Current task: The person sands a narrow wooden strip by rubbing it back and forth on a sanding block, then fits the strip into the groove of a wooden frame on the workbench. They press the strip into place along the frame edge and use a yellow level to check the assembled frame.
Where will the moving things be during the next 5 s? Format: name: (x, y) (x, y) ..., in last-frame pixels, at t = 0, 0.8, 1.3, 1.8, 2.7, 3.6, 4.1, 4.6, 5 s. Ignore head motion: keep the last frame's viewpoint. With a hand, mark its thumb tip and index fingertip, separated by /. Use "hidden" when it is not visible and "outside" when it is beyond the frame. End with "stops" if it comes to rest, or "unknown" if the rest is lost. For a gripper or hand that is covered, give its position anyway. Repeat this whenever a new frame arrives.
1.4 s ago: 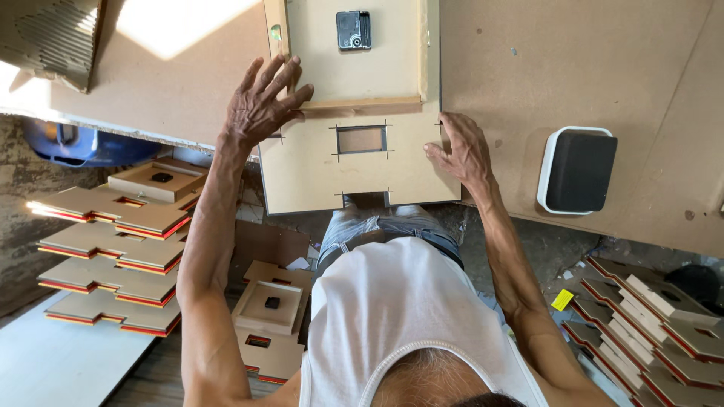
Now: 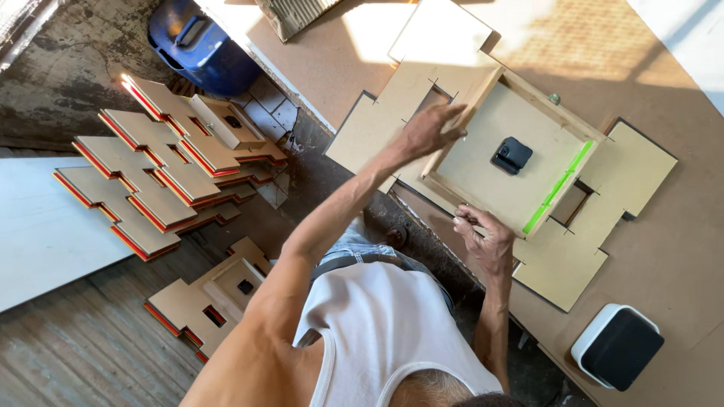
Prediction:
curled brown paper tape strip: hidden hidden (467, 152) (497, 283) (583, 314) (585, 309) (581, 322) (574, 315) (562, 339)
left hand: (462, 124)/(464, 93) outside (445, 151)/(445, 156) (495, 276)/(500, 254) (597, 299)/(640, 299) (534, 364)/(574, 353) (527, 356)/(594, 333) (527, 360)/(587, 344) (533, 358)/(595, 342)
right hand: (459, 221)/(463, 207) (438, 218)/(447, 207) (453, 174)/(493, 158) (490, 291)/(517, 285) (577, 324)/(578, 327) (566, 386)/(574, 391) (555, 347)/(581, 360) (552, 344)/(551, 354) (533, 373)/(529, 376)

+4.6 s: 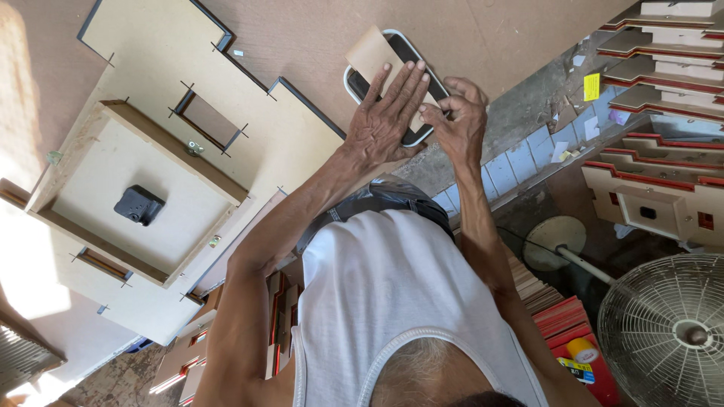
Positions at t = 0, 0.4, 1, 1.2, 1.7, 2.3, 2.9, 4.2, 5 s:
curled brown paper tape strip: (390, 75) (417, 103) (445, 127) (455, 127) (331, 215) (216, 283) (200, 271) (202, 267) (199, 280)
left hand: (427, 150)/(424, 75) (426, 143)/(422, 67) (424, 129)/(421, 50) (422, 129)/(428, 39) (397, 211)/(415, 170) (218, 239)/(214, 242) (196, 231)/(190, 238) (198, 235)/(194, 239) (195, 228)/(193, 233)
right hand: (420, 112)/(433, 112) (449, 140)/(454, 140) (487, 158)/(489, 159) (503, 152)/(506, 151) (412, 203)/(421, 195) (290, 172)/(291, 164) (280, 153)/(284, 145) (274, 146)/(285, 140) (214, 206)/(203, 197)

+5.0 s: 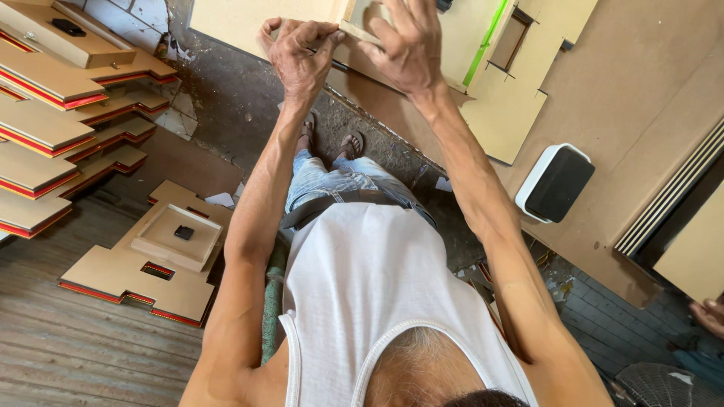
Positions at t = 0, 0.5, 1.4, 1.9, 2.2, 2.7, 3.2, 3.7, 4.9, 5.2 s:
curled brown paper tape strip: (390, 75) (405, 77) (407, 78) (412, 71) stops
left hand: (342, 32)/(333, 30) (361, 62)/(367, 34) (326, 45)/(332, 28) (337, 45)/(344, 30) (384, 133)/(398, 95) (380, 110)/(373, 74) (427, 98)/(429, 84) (433, 100)/(430, 88) (431, 98)/(428, 78) (417, 86)/(421, 90)
right hand: (368, 49)/(385, 37) (423, 87)/(435, 74) (447, 85)/(436, 78) (446, 99)/(443, 86) (400, 127)/(412, 103) (426, 138)/(442, 115) (421, 124)/(431, 108) (436, 111)/(440, 103) (463, 105)/(475, 82) (470, 131)/(490, 111)

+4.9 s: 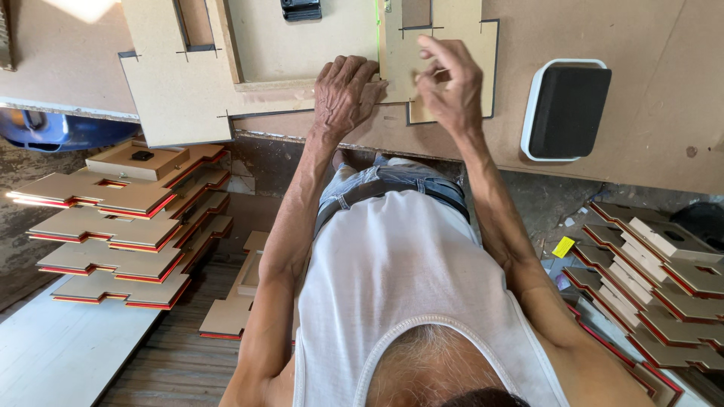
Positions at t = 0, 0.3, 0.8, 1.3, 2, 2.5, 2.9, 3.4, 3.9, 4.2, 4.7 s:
notched wooden clock panel with square frame: (303, 41) (303, 41) (303, 41) (309, 14) outside outside outside stops
curled brown paper tape strip: (305, 94) (305, 94) (305, 94) (318, 94) (307, 8) outside outside hidden hidden hidden hidden
curled brown paper tape strip: hidden hidden hidden hidden hidden hidden hidden (365, 45) (492, 164) (496, 120) (543, 96)
left hand: (383, 85)/(372, 68) (376, 75)/(383, 77) (388, 75)/(395, 39) (269, 103)/(271, 60) outside outside unknown
right hand: (422, 74)/(419, 46) (443, 96)/(453, 65) (450, 96)/(451, 78) (451, 68)/(469, 36) (425, 118)/(454, 101) (379, 145)/(388, 116) (401, 148)/(411, 124) (378, 106)/(404, 59) (500, 160)/(491, 145) (503, 131)/(511, 123) (527, 141)/(547, 136)

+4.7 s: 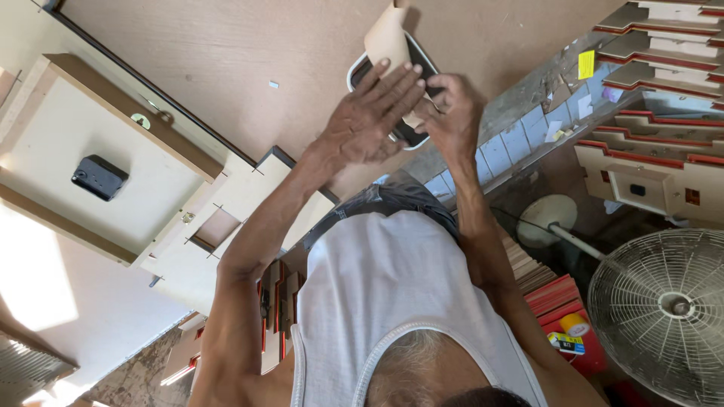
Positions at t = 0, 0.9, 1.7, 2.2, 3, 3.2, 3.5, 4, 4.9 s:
curled brown paper tape strip: (391, 57) (388, 70) (376, 60) (393, 72) (378, 60) (378, 62) (398, 70) (429, 97) (457, 90)
left hand: (399, 146)/(416, 82) (362, 33)/outside (427, 138)/(431, 92) (418, 148)/(402, 50) (426, 149)/(413, 64) (432, 144)/(416, 64) (427, 138)/(416, 61) (423, 119)/(423, 60) (457, 52)/(420, 1)
right hand: (415, 101)/(428, 81) (413, 101)/(435, 67) (468, 120)/(488, 98) (432, 113)/(444, 93) (413, 101)/(428, 103) (415, 99)/(426, 103) (430, 113)/(440, 118) (464, 151)/(471, 157) (482, 132)/(488, 133)

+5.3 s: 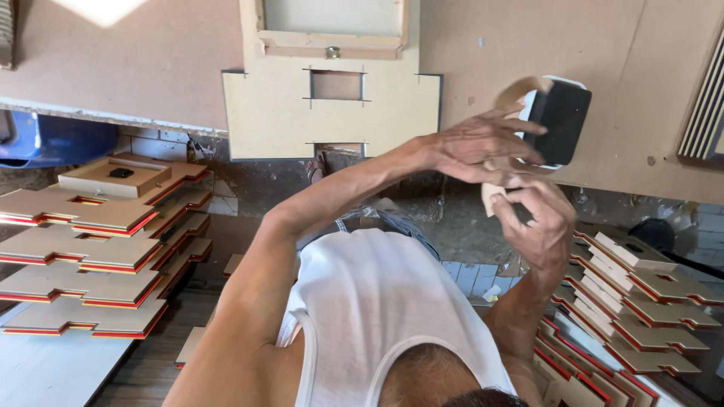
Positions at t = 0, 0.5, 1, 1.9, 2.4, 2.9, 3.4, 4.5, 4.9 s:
curled brown paper tape strip: (498, 130) (356, 96) (345, 66) (345, 72) (345, 71) (345, 68) (328, 64) (347, 69) (338, 64)
left hand: (512, 187)/(536, 165) (290, 92)/(288, 91) (285, 57)/(273, 49) (276, 64)/(271, 62) (278, 65)/(271, 61) (280, 63)/(273, 57) (291, 52)/(284, 47) (334, 67)/(324, 45) (280, 57)/(271, 17)
right hand: (500, 199)/(512, 199) (415, 102)/(423, 99) (413, 73)/(424, 71) (412, 72)/(422, 74) (415, 69)/(425, 73) (416, 70)/(434, 33) (318, 55)/(317, 30) (360, 67)/(372, 49) (413, 57)/(411, 41)

